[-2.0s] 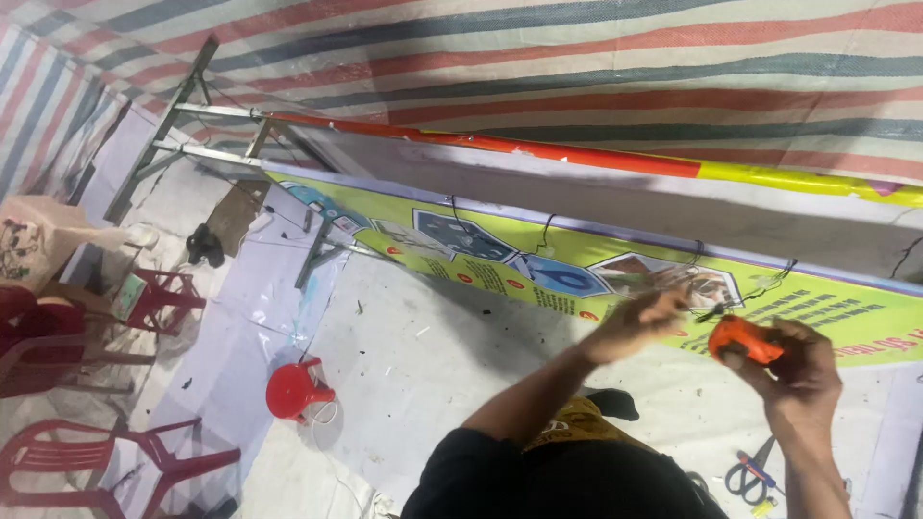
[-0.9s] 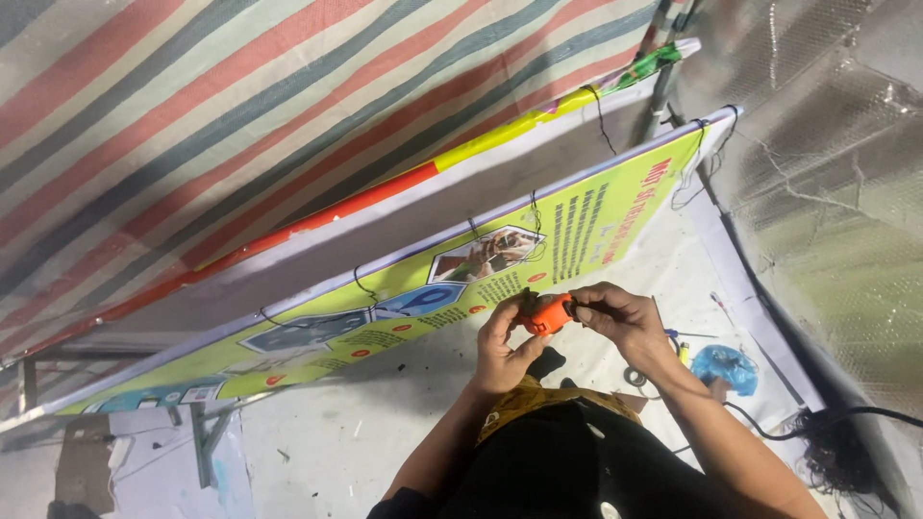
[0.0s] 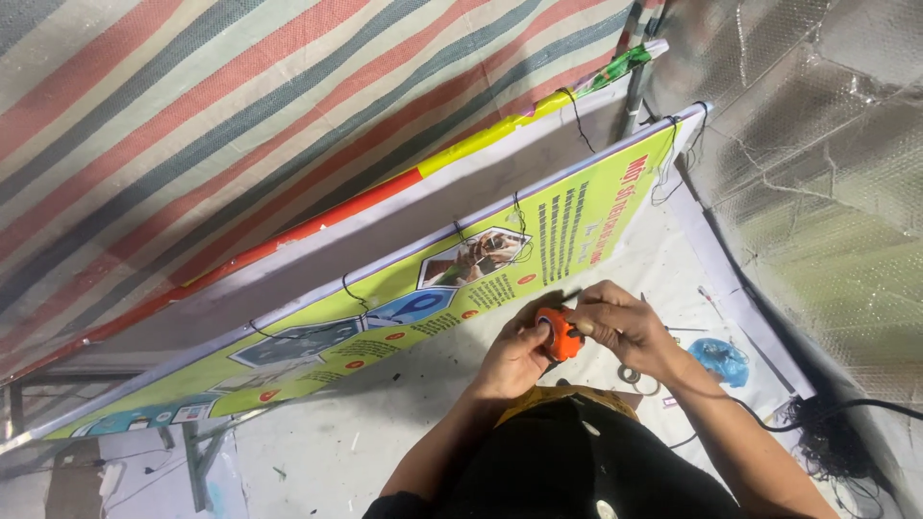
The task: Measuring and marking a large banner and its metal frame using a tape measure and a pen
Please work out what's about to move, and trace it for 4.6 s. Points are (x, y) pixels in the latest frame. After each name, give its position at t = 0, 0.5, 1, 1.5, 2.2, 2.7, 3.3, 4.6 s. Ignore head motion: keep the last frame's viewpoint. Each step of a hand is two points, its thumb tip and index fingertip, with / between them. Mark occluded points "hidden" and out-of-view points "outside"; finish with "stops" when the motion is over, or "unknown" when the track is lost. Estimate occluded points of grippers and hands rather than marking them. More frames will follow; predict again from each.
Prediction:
orange tape measure: (558, 333) (561, 327) (542, 315) (492, 282) (496, 249) (504, 239) (503, 237) (420, 267)
left hand: (543, 325)/(556, 294) (564, 342)/(555, 307) (549, 320)/(538, 295) (497, 292)/(487, 265) (500, 241)/(498, 218) (497, 244)/(506, 212) (511, 249)/(512, 215) (426, 279)/(422, 251)
right hand: (576, 322)/(565, 318) (594, 316)/(586, 314) (562, 306)/(569, 306) (510, 271)/(526, 280) (513, 253)/(528, 256) (518, 249)/(535, 249) (562, 244)/(572, 246) (711, 109)/(719, 122)

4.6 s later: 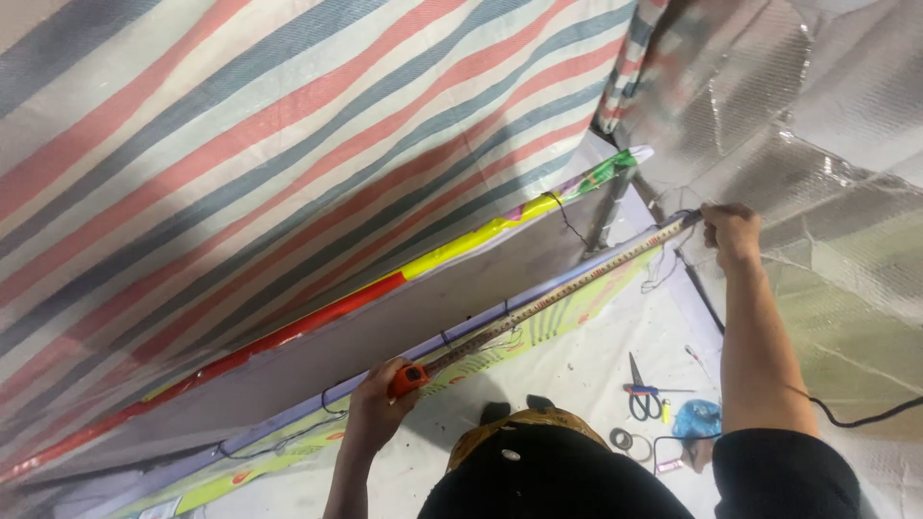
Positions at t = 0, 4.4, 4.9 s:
orange tape measure: (408, 379) (184, 457) (182, 458)
left hand: (415, 397)/(410, 366) (201, 453)/(178, 447) (202, 453)/(179, 449)

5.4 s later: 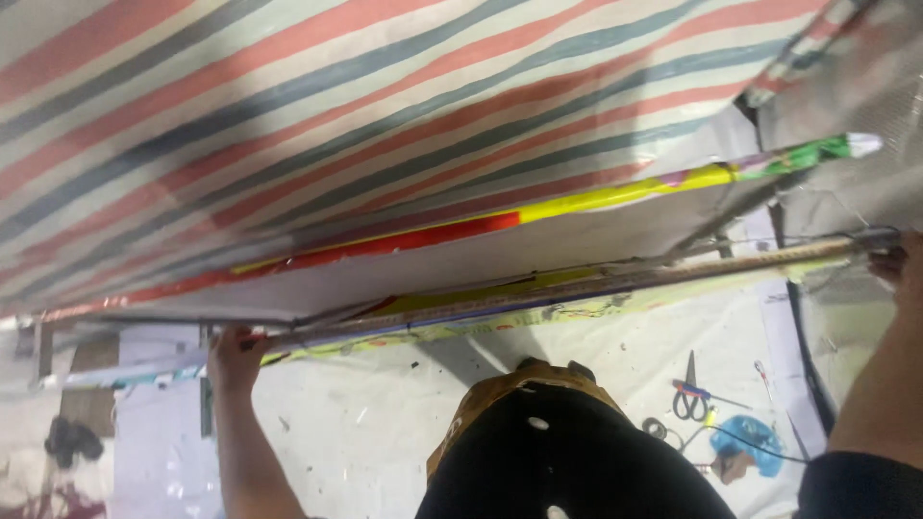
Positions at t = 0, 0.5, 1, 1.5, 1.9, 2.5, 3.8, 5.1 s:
orange tape measure: (251, 342) (252, 351) (250, 356) (253, 352) (263, 343) (277, 335) (295, 341) (289, 347)
left hand: (267, 340)/(250, 335) (266, 350)/(247, 340) (266, 353)/(248, 342) (268, 352)/(252, 343) (276, 343)/(262, 337) (288, 334)/(271, 326) (305, 343)/(289, 330) (302, 353)/(291, 334)

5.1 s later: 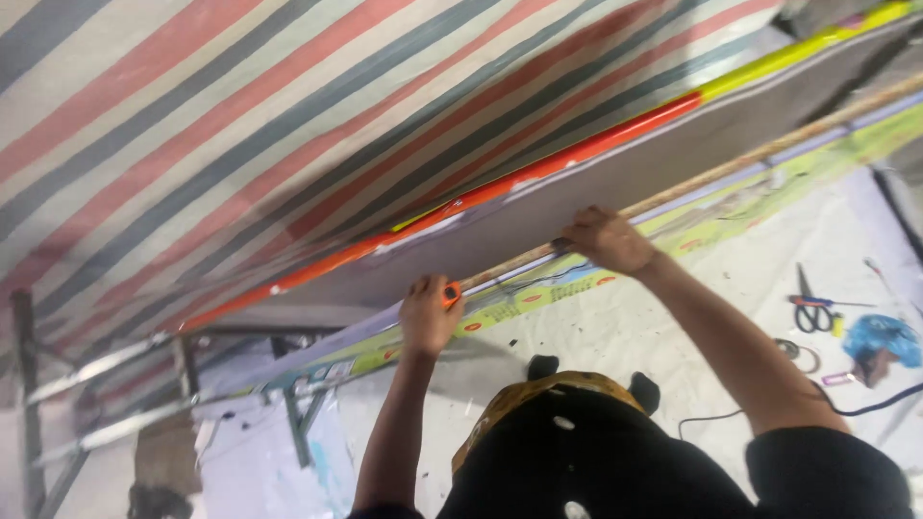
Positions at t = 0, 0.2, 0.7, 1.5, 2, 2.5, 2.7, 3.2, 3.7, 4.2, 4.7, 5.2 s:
right hand: (560, 253)/(555, 241) (573, 249)/(569, 236) (571, 256)/(569, 244) (561, 250)/(566, 237) (559, 250)/(562, 236) (561, 246)/(562, 231) (564, 246)/(564, 231) (565, 249)/(565, 236) (568, 247)/(569, 235) stops

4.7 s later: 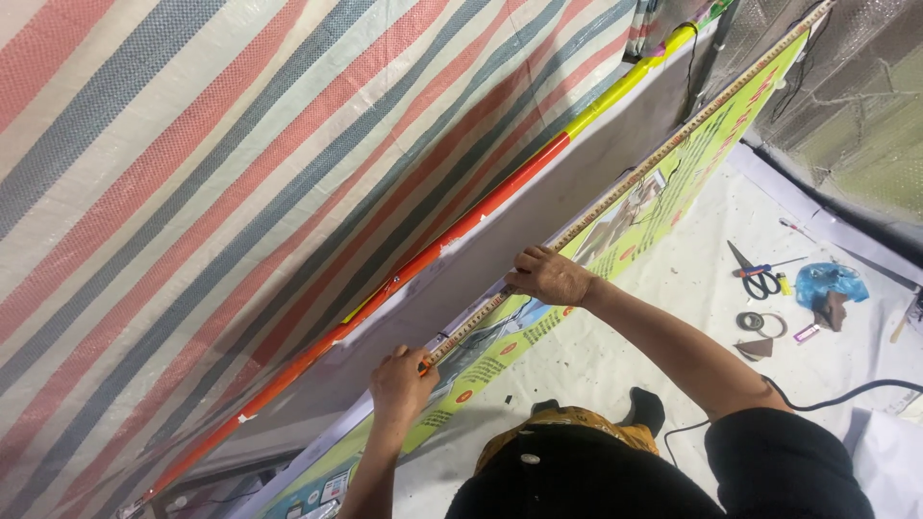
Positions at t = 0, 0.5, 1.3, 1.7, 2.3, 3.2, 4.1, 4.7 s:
orange tape measure: (425, 366) (424, 367) (437, 364) (443, 364) (493, 401) outside outside outside
left hand: (431, 370)/(428, 361) (430, 372)/(427, 361) (445, 370)/(440, 367) (454, 371)/(449, 360) (507, 409)/(505, 394) outside outside outside
right hand: (508, 287)/(510, 279) (508, 289)/(509, 280) (521, 292)/(518, 280) (535, 286)/(536, 276) (614, 325)/(609, 324) (715, 518)/(716, 516) outside outside

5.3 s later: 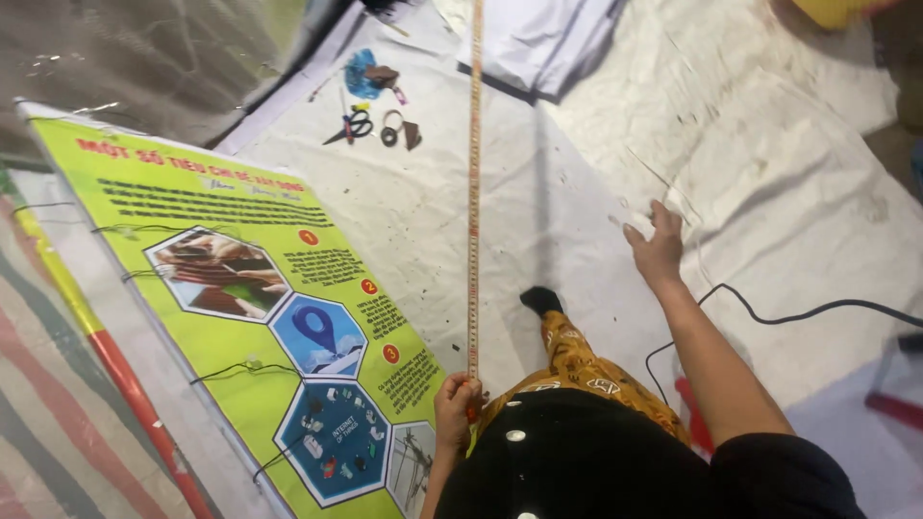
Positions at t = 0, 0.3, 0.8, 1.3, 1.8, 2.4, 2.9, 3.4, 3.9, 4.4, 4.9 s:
orange tape measure: (472, 404) (475, 432) (480, 460) (485, 453) (537, 512) outside outside outside outside outside outside
left hand: (475, 385)/(473, 381) (478, 413)/(473, 408) (479, 440)/(478, 433) (480, 436)/(477, 427) (526, 502)/(520, 489) outside/(552, 518) outside outside outside outside outside
right hand: (625, 226)/(651, 204) (698, 324)/(727, 322) (824, 465)/(829, 482) outside outside outside outside outside outside outside outside

